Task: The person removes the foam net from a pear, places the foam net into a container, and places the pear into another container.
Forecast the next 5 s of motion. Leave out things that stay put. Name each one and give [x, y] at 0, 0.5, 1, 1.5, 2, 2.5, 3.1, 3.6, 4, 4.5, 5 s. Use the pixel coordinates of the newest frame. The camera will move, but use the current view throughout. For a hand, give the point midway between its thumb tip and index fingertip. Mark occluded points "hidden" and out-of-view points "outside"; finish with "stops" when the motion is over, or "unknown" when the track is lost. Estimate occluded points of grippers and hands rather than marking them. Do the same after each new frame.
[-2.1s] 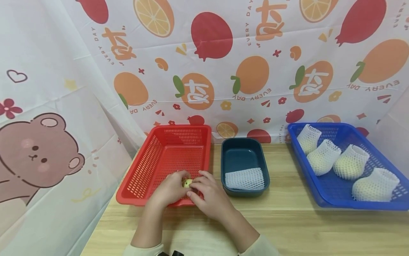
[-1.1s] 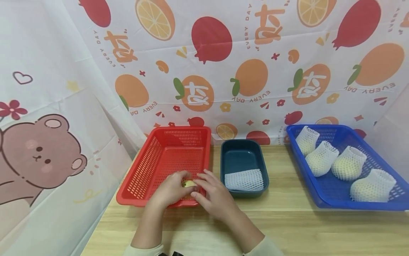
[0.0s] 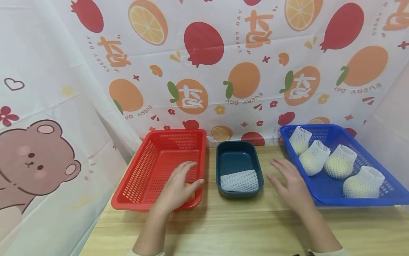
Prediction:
yellow pear: [359, 188] [359, 188] [359, 188] [358, 187] [357, 187] [357, 187] [351, 184] [347, 174] [328, 180] [284, 201] [269, 205]
white foam net: [364, 184] [364, 184] [365, 182] [364, 184] [363, 183] [363, 183] [357, 180] [355, 170] [340, 175] [292, 196] [275, 201]
left hand: [190, 174] [205, 178] [228, 192] [252, 205] [273, 216] [271, 217] [268, 216] [269, 216] [269, 214] [263, 195] [259, 197]
right hand: [259, 169] [333, 156] [365, 169] [360, 174] [358, 175] [357, 177] [359, 171] [357, 161] [333, 163] [277, 180] [258, 187]

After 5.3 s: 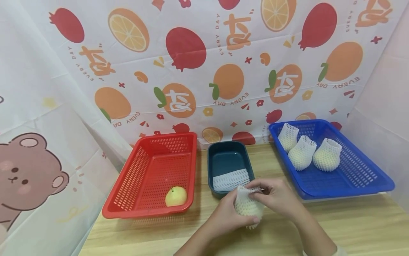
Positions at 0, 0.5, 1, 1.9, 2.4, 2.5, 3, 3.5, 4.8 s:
yellow pear: [249, 208] [239, 211] [240, 215] [237, 221] stops
white foam net: [249, 204] [239, 209] [240, 212] [237, 216] [237, 216] [237, 216] [236, 216] [236, 215] [238, 210]
left hand: [244, 205] [234, 212] [235, 214] [226, 211] [226, 212] [227, 211] [226, 208] [226, 207] [225, 211]
right hand: [237, 193] [228, 200] [233, 204] [232, 211] [229, 210] stops

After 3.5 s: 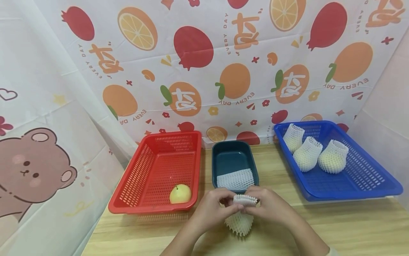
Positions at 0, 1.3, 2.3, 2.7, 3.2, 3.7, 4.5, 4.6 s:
white foam net: [240, 214] [242, 209] [242, 204] [241, 203] [237, 197] [232, 186] [221, 174] [221, 173]
left hand: [230, 206] [229, 210] [231, 207] [231, 209] [226, 202] [221, 190] [214, 177] [214, 176]
right hand: [231, 209] [232, 210] [231, 207] [230, 205] [232, 201] [222, 192] [214, 180] [214, 179]

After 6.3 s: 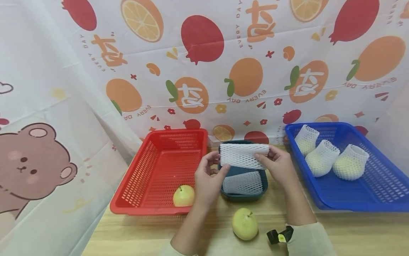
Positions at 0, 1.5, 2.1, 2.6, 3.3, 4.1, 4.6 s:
white foam net: [243, 156] [237, 162] [236, 163] stops
left hand: [214, 159] [246, 223] [247, 223] [246, 223] [247, 224] [247, 224] [246, 220]
right hand: [247, 150] [239, 158] [238, 160] [239, 163] [237, 169] stops

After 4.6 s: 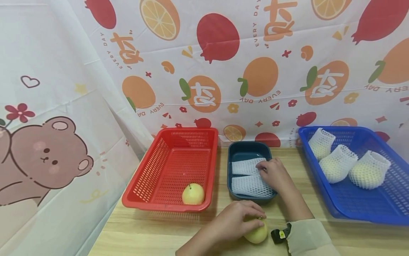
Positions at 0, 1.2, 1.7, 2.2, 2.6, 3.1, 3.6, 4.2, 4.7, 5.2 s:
yellow pear: [255, 229] [249, 215] [236, 201] [230, 195] [229, 195] [232, 182] [227, 179] [213, 172] [194, 166] [176, 169]
left hand: [255, 223] [245, 204] [230, 187] [225, 181] [224, 181] [226, 174] [220, 172] [206, 165] [188, 160] [170, 162]
right hand: [248, 169] [243, 175] [229, 180] [220, 186] [217, 192] [221, 181] [218, 179] [205, 172] [191, 174] [182, 192]

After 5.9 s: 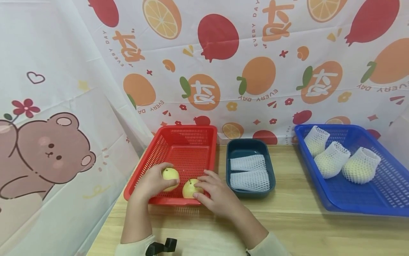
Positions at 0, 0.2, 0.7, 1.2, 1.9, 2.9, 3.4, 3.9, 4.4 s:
yellow pear: [169, 179] [169, 183] [172, 188] stops
left hand: [165, 175] [167, 181] [169, 188] [169, 188] [169, 187] [175, 179] [202, 168] [238, 185] [287, 199]
right hand: [182, 192] [182, 193] [183, 194] [182, 194] [183, 194] [225, 180] [273, 162] [315, 149] [328, 147]

